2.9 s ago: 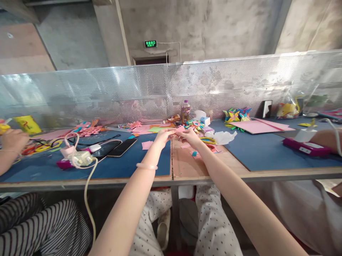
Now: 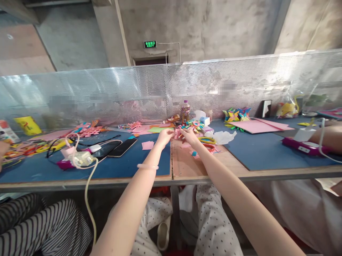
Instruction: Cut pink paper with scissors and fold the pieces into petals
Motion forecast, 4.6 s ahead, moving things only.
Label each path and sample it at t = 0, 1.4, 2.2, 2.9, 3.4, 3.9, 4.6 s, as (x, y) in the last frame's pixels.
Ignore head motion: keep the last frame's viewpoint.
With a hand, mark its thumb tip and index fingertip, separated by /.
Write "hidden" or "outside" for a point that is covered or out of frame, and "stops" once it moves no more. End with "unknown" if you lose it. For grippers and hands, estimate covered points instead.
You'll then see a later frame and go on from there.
right hand: (179, 130)/(178, 134) (177, 133)/(176, 133) (178, 131)/(181, 128) (178, 130)/(178, 131) (178, 131)/(179, 132) (178, 130)/(179, 132) (177, 133)/(179, 137)

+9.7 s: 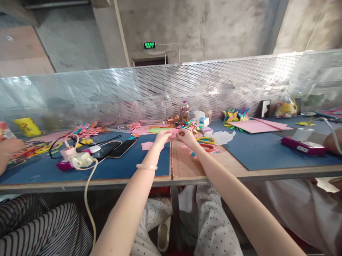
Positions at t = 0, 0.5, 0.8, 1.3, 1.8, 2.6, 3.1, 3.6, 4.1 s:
left hand: (175, 135)/(175, 132) (171, 128)/(172, 128) (174, 131)/(174, 132) (177, 132)/(174, 130) (177, 131)/(177, 131) (176, 134)/(178, 132) stops
right hand: (177, 135)/(178, 135) (176, 136)/(172, 131) (178, 134)/(174, 133) (177, 134)/(177, 135) stops

